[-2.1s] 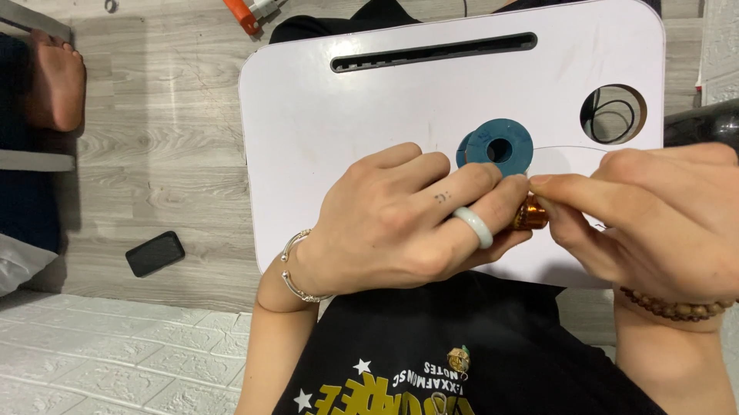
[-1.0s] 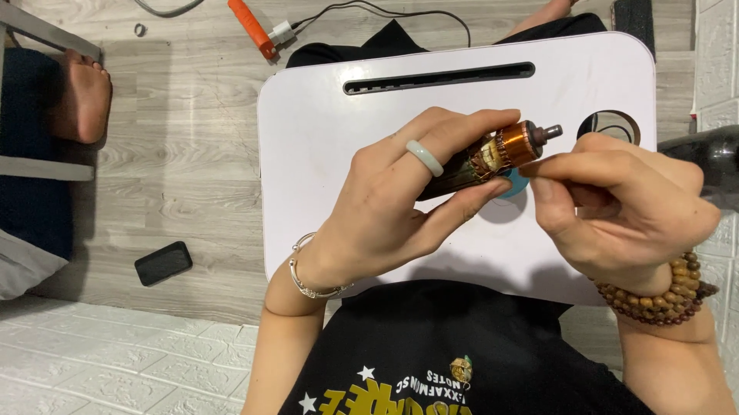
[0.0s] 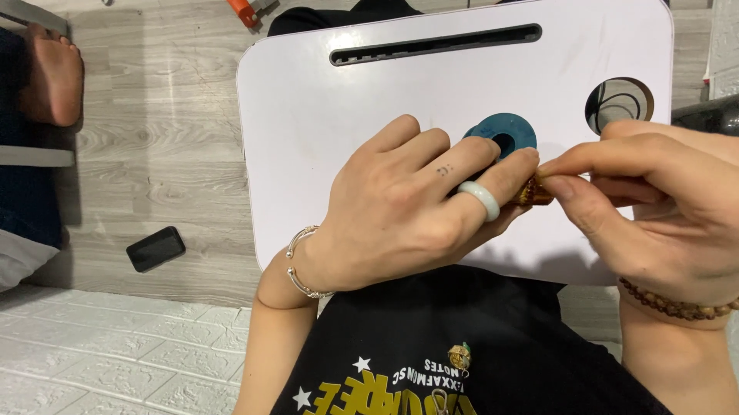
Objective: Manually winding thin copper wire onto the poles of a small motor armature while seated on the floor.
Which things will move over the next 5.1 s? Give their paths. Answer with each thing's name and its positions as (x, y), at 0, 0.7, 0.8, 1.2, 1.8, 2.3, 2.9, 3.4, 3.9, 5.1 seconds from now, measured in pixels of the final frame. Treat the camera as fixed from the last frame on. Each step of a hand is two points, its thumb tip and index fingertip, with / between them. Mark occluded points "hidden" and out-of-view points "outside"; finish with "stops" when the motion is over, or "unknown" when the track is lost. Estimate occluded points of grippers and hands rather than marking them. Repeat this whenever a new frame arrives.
small motor armature with copper end: (514, 194) (518, 208) (511, 204) (490, 147) (480, 138) (496, 150) (515, 195) (521, 216) (514, 227) (466, 166)
thin copper wire: hidden hidden hidden hidden hidden (512, 176) (540, 114) (532, 179) (545, 194) hidden
left hand: (535, 178)/(526, 144) (531, 209)/(551, 170) (523, 213)/(534, 167) (504, 170)/(520, 95) (501, 164)/(508, 98) (500, 163)/(506, 100) (523, 197)/(517, 159) (531, 216)/(546, 186) (529, 223)/(515, 203) (491, 195)/(500, 127)
right hand: (547, 179)/(558, 160) (554, 168)/(550, 150) (548, 160)/(544, 145) (534, 161)/(541, 147) (519, 163)/(533, 154) (522, 178)/(536, 170) (550, 184)/(557, 161) (553, 182)/(552, 166) (560, 187)/(565, 174) (521, 164)/(533, 146)

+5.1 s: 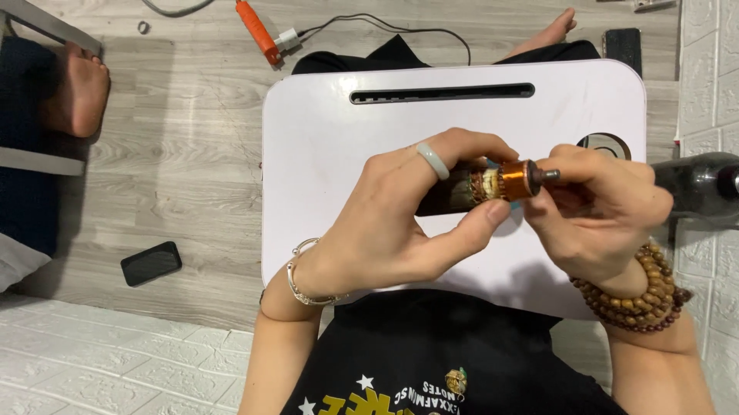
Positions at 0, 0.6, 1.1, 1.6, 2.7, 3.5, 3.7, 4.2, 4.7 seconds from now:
small motor armature with copper end: (480, 186) (483, 161) (492, 195) (500, 218) (474, 177) (482, 158) (490, 168) (505, 203) (512, 242)
thin copper wire: hidden (509, 181) (546, 173) hidden hidden hidden hidden hidden hidden
left hand: (500, 210)/(509, 156) (489, 185)/(503, 122) (494, 201)/(501, 163) (512, 228)/(512, 188) (489, 201)/(499, 148) (493, 177)/(491, 126) (498, 181)/(494, 141) (494, 214)/(507, 170) (524, 244)/(531, 203)
right hand: (519, 193)/(530, 178) (519, 190)/(522, 187) (525, 180)/(525, 188) (527, 189)/(533, 182) (521, 187)/(527, 173) (521, 181)/(522, 172) (523, 180)/(521, 175) (528, 181)/(529, 180) (537, 216)/(537, 203)

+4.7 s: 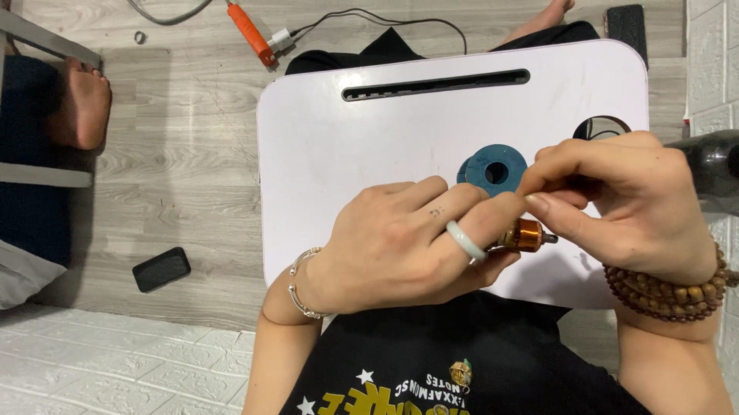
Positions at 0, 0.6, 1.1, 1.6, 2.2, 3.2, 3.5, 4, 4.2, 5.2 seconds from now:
small motor armature with copper end: (499, 236) (467, 170) (470, 156) (487, 209) (507, 264) (466, 203) (458, 192) (449, 166) (445, 162) (464, 173)
left hand: (512, 238)/(515, 196) (488, 195)/(493, 135) (488, 187)/(485, 117) (499, 225)/(510, 184) (524, 265)/(504, 243) (487, 219)/(486, 183) (487, 220)/(487, 169) (475, 180)/(488, 143) (474, 171)/(484, 135) (473, 183)/(474, 137)
right hand: (526, 209)/(525, 196) (514, 174)/(524, 161) (514, 180)/(522, 167) (506, 195)/(502, 172) (542, 185)/(539, 178) (484, 211)/(476, 151) (514, 193)/(511, 175) (509, 177)/(510, 168) (501, 180)/(504, 164) (492, 193)/(481, 182)

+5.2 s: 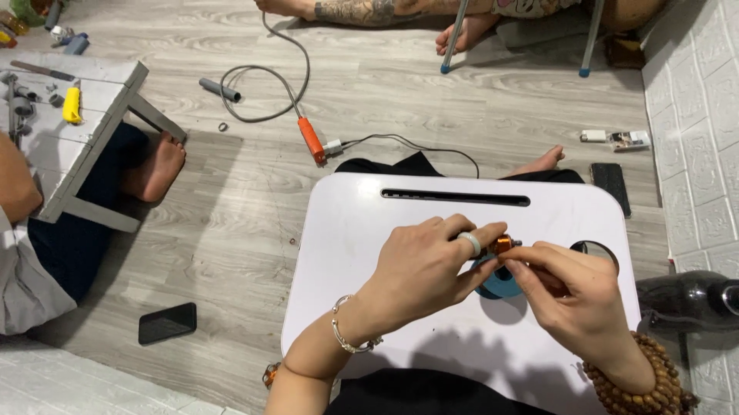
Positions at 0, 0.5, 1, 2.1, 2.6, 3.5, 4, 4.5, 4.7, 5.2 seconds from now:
small motor armature with copper end: (490, 249) (490, 261) (500, 264) (492, 269) (495, 273) (479, 235) (486, 223) (502, 245) (506, 258) (508, 283)
thin copper wire: hidden hidden hidden hidden hidden hidden (510, 235) (536, 237) (532, 233) (521, 264)
left hand: (496, 258)/(499, 224) (494, 269)/(500, 241) (509, 269)/(497, 244) (512, 280)/(504, 244) (512, 285)/(513, 256) (497, 264)/(500, 215) (494, 247)/(502, 202) (492, 257)/(506, 226) (487, 261)/(504, 237) (511, 286)/(509, 258)
right hand: (510, 269)/(502, 259) (511, 263)/(505, 244) (520, 256)/(522, 250) (516, 265)/(510, 250) (521, 256)/(518, 244) (514, 248)/(518, 236) (518, 248)/(521, 238) (524, 254)/(523, 243) (527, 251)/(526, 242) (529, 267)/(526, 258)

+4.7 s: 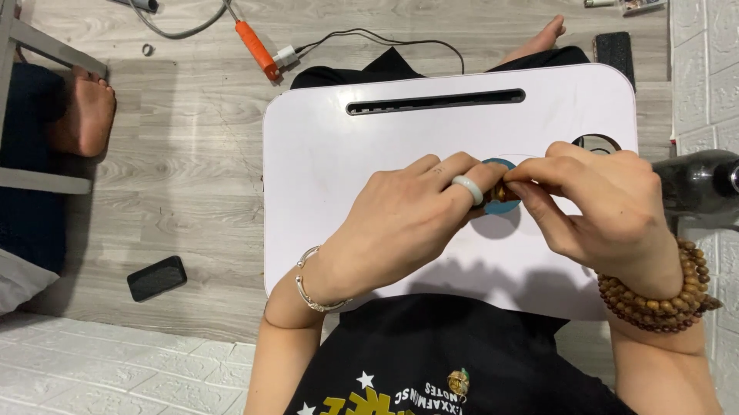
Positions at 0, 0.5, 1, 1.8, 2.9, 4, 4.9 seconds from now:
small motor armature with copper end: (492, 194) (495, 227) (478, 193) (449, 162) (466, 177) (485, 224) (500, 245)
thin copper wire: (522, 157) (510, 197) hidden hidden hidden (499, 199) (511, 217)
left hand: (469, 200)/(488, 169) (499, 229)/(495, 198) (492, 207)/(492, 174) (468, 174)/(462, 147) (472, 191)/(470, 145) (497, 229)/(488, 194) (504, 244)/(497, 220)
right hand: (517, 180)/(515, 170) (519, 199)/(516, 189) (509, 197)/(508, 176) (491, 194)/(489, 186) (493, 192)/(496, 181) (513, 195)/(506, 189) (523, 207)/(522, 196)

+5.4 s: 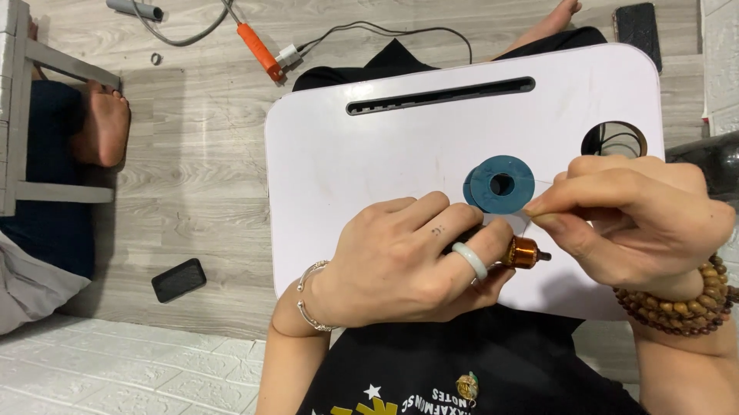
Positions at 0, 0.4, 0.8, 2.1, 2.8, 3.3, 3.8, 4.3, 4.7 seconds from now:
small motor armature with copper end: (506, 251) (500, 250) (499, 254) (466, 238) (478, 243) (483, 249) (461, 219) (458, 207) (484, 230)
thin copper wire: (525, 226) (524, 228) (526, 222) hidden (514, 208) (508, 206) hidden hidden hidden
left hand: (510, 253)/(499, 220) (506, 260)/(495, 218) (507, 267)/(483, 232) (483, 257)/(493, 212) (492, 257)/(478, 221) (482, 259)/(478, 229) (475, 237)/(473, 199) (479, 230)/(471, 190) (490, 228)/(483, 201)
right hand: (532, 216)/(543, 200) (530, 214)/(542, 202) (531, 207)/(547, 190) (494, 201)/(474, 167) (524, 198)/(521, 178) (520, 199)/(519, 184) (504, 182)/(500, 180) (511, 178)/(501, 173) (516, 165)/(513, 159)

